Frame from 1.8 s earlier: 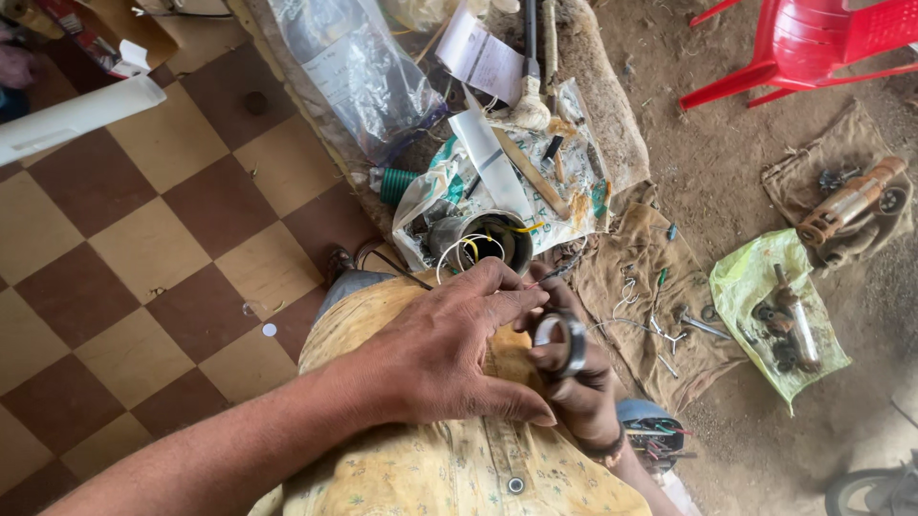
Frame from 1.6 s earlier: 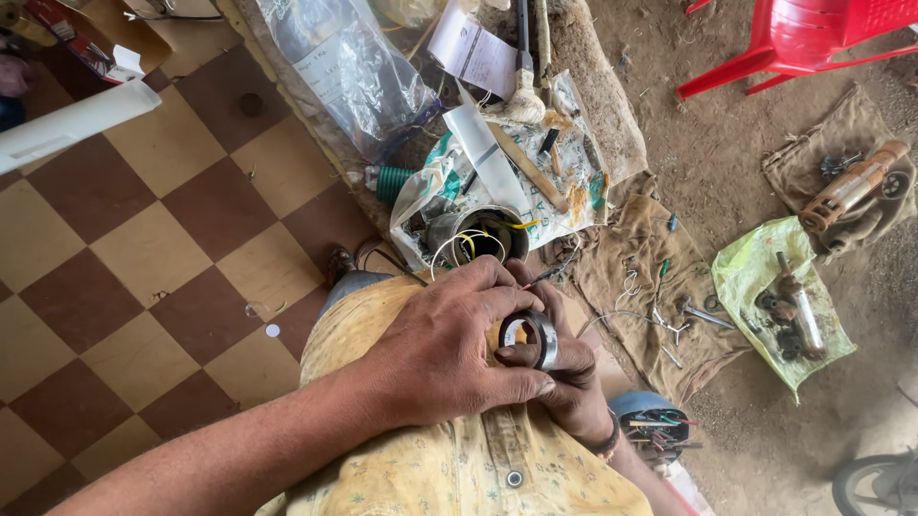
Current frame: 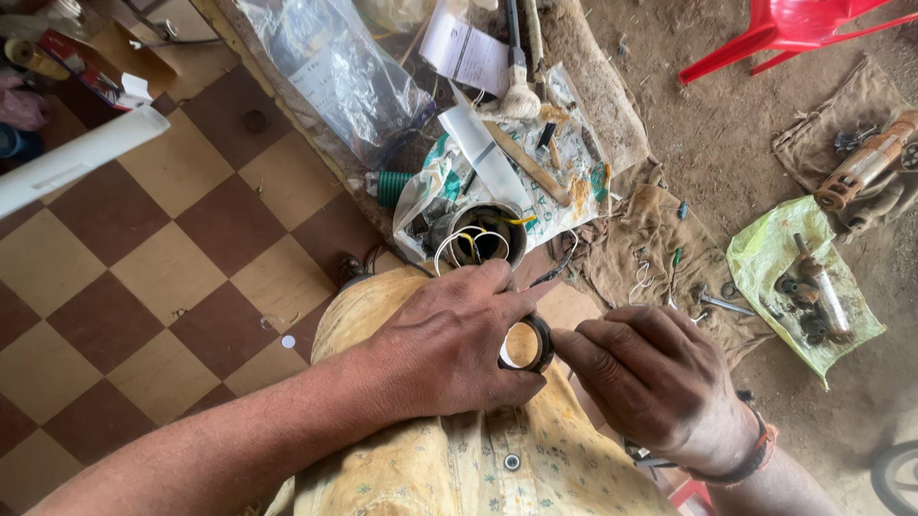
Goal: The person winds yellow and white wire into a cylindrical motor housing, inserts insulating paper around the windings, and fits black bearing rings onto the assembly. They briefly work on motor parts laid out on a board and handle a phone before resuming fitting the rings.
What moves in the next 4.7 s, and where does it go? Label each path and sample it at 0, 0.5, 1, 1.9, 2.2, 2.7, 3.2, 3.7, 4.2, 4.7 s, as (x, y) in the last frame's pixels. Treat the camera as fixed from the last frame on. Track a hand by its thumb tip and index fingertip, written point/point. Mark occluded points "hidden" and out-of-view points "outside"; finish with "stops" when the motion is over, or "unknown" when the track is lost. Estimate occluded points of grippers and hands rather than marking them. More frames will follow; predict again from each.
black electrical tape roll: (525, 345) (527, 343) (532, 328) (513, 276) (514, 276) (540, 249) (513, 303) (514, 251) (501, 301) (524, 252)
black cable joined to white wires: (535, 284) (533, 282) (529, 266) (513, 257) (516, 256) (511, 273) (516, 273) (523, 280) (528, 278) (535, 283)
left hand: (531, 391)/(527, 316) (536, 392)/(531, 304) (536, 375)/(529, 272) (497, 275)/(500, 248) (493, 271)/(497, 253) (502, 287)/(509, 273) (498, 292)/(504, 270) (530, 293)/(504, 267) (535, 301)/(511, 260) (526, 298)/(507, 264)
right hand: (584, 356)/(564, 329) (571, 331)/(567, 317) (566, 349)/(541, 342) (511, 299)/(514, 289) (511, 302)/(515, 294) (509, 282)/(527, 255) (528, 280)/(528, 263) (518, 284)/(525, 264) (522, 284)/(532, 268) (528, 283)/(535, 266)

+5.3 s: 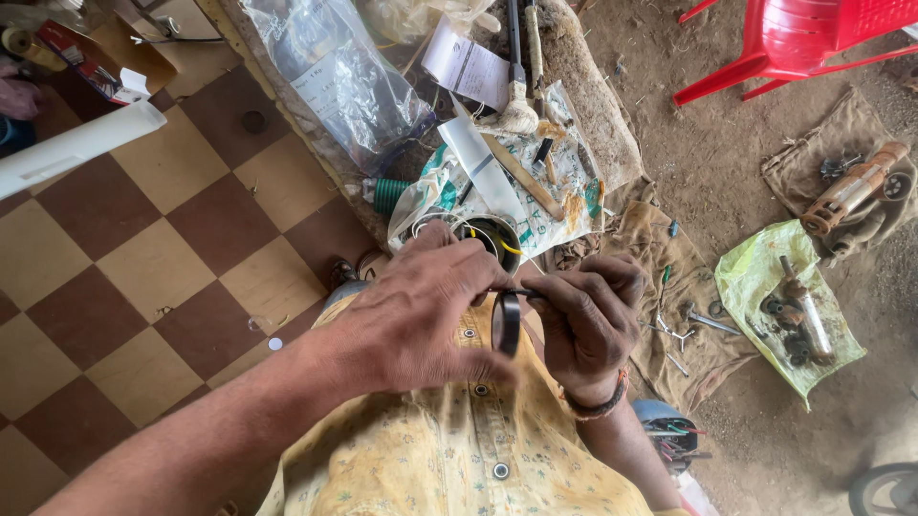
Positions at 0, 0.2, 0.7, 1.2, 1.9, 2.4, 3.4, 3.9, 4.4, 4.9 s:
black electrical tape roll: (505, 324) (509, 323) (513, 254) (517, 320) (502, 241) (527, 319) (516, 314) (509, 328) (469, 334) (466, 325)
black cable joined to white wires: (519, 291) (498, 291) (526, 290) (524, 290) (518, 284) (531, 283) (525, 284) (521, 291) (483, 299) (476, 289)
left hand: (506, 328)/(497, 291) (494, 317)/(488, 291) (523, 298)/(498, 281) (523, 319)/(516, 282) (513, 279)/(495, 260) (515, 324)/(518, 275) (488, 310)/(510, 276) (489, 298)/(504, 285) (453, 308)/(473, 290) (445, 300)/(468, 284)
right hand: (525, 292)/(534, 278) (526, 296)/(529, 282) (518, 295)/(528, 280) (529, 286)/(538, 275) (522, 292)/(533, 279) (540, 277)/(548, 268) (533, 282)/(544, 271) outside/(534, 453) (750, 482)/(709, 420) (596, 147)/(602, 150)

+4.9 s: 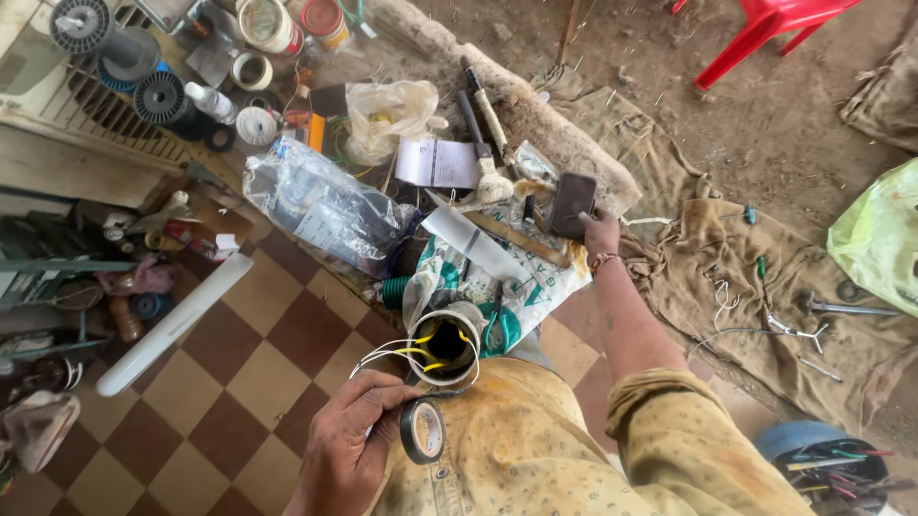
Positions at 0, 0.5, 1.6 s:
black electrical tape roll: (422, 430) (410, 420) (422, 402)
black cable joined to white wires: (427, 393) (421, 387) (414, 371)
dark smartphone: (572, 205) (514, 230) (514, 230)
left hand: (401, 409)/(416, 392) (405, 397)/(413, 382) (407, 379)/(413, 363)
right hand: (574, 194)/(585, 193) (446, 438)/(461, 401) (414, 420)/(419, 387)

